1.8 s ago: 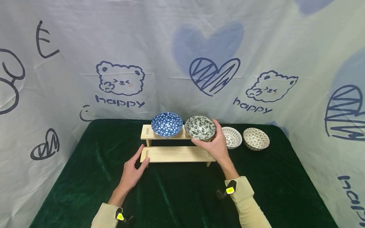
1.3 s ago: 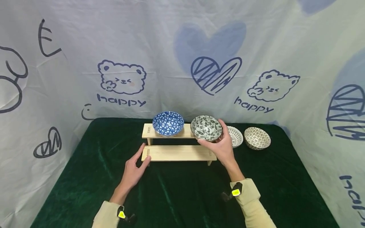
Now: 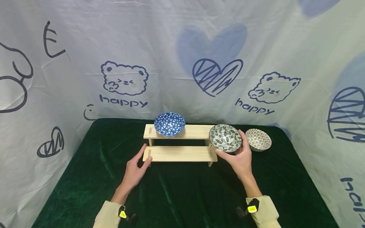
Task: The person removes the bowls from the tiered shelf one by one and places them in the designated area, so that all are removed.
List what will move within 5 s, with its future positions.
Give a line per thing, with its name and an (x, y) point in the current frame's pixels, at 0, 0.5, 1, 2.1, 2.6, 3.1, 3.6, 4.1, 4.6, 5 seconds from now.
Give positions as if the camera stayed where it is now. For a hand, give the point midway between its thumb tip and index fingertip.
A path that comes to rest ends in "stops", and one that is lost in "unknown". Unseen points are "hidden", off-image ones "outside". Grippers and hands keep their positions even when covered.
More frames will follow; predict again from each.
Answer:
green floral patterned bowl: (225, 138) (232, 143) (234, 152) (238, 163) stops
right hand: (225, 138) (231, 143) (234, 152) (237, 160) (238, 162) (240, 160) (236, 153) (222, 146) (205, 139) (195, 134)

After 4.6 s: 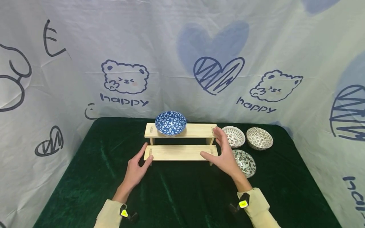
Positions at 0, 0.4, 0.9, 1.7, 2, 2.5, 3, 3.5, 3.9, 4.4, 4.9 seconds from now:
blue patterned bowl: (171, 123) (171, 123) (171, 123) (171, 123) (171, 123) (171, 123) (171, 124) (176, 122) (182, 122) (191, 125) (200, 128)
right hand: (207, 138) (196, 133) (185, 128) (177, 123) (176, 123) (174, 123) (174, 123) (179, 123) (185, 123) (192, 125) (202, 128)

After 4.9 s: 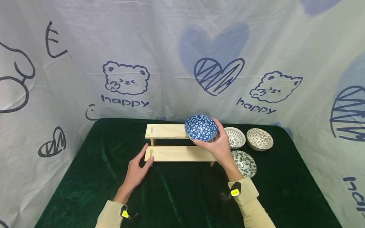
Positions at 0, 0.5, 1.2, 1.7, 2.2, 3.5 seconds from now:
blue patterned bowl: (201, 129) (210, 133) (223, 137) (237, 141) (251, 146) (274, 162)
right hand: (202, 128) (210, 133) (224, 137) (237, 141) (250, 145) (272, 160)

